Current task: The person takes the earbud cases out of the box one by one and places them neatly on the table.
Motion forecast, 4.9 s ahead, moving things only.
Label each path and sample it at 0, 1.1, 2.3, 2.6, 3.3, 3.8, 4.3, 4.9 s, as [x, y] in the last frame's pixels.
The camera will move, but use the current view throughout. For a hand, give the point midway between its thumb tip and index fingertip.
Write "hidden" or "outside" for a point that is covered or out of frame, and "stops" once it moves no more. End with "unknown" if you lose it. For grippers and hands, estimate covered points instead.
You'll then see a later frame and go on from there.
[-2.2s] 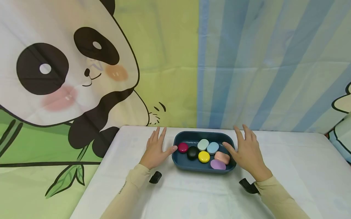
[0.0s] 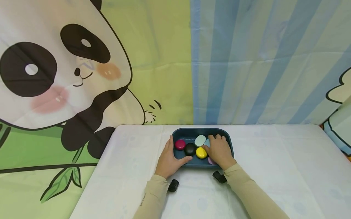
light blue earbud case: [207, 143] [211, 142] [229, 137] [236, 134] [240, 138] [237, 142] stops
right hand: [205, 142] [208, 141] [227, 135] [233, 133] [237, 136] [234, 140] [236, 138] [230, 134]

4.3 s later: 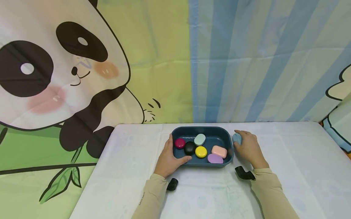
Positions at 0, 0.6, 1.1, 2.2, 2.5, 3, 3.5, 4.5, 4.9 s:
mint green earbud case: [200, 139] [200, 139] [200, 139] [198, 141] [198, 140] [199, 142] [200, 140] [216, 138] [228, 136]
right hand: [235, 136] [229, 132] [212, 134] [195, 139] [194, 140] [195, 143] [197, 140] [213, 137] [226, 135]

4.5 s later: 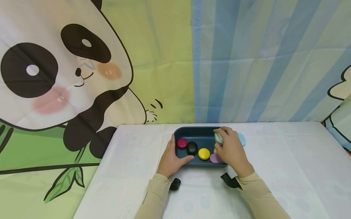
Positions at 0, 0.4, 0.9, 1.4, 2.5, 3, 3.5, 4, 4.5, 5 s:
mint green earbud case: [218, 138] [230, 136] [239, 134] [250, 134] [250, 138] stops
right hand: [216, 137] [229, 135] [237, 133] [247, 133] [248, 138] [247, 135] [235, 133] [223, 136] [214, 148] [212, 158]

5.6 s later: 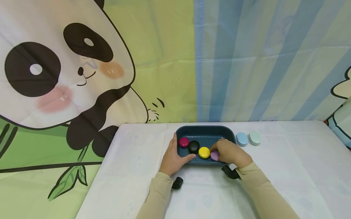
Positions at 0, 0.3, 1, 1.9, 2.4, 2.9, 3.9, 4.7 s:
purple earbud case: [215, 155] [215, 155] [217, 150] [228, 140] [238, 135] [248, 132] [265, 132] [267, 134]
right hand: [213, 156] [213, 156] [214, 151] [224, 140] [234, 134] [245, 132] [263, 131] [266, 134]

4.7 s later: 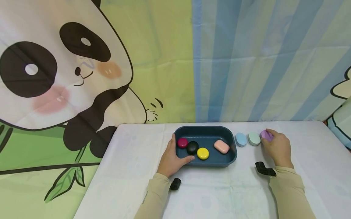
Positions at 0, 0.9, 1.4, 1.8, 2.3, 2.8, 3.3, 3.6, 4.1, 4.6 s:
peach pink earbud case: [222, 147] [222, 147] [222, 147] [222, 147] [222, 147] hidden hidden hidden [212, 147] [212, 145]
right hand: [265, 134] [262, 131] [246, 129] [234, 131] [217, 139] [212, 145] stops

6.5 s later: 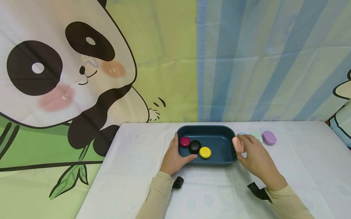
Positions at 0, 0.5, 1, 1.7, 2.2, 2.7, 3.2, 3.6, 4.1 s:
peach pink earbud case: [237, 145] [244, 149] [244, 153] [243, 155] stops
right hand: [238, 146] [244, 150] [244, 154] [243, 155] [244, 151] [238, 143] [218, 143] [206, 144] [196, 145]

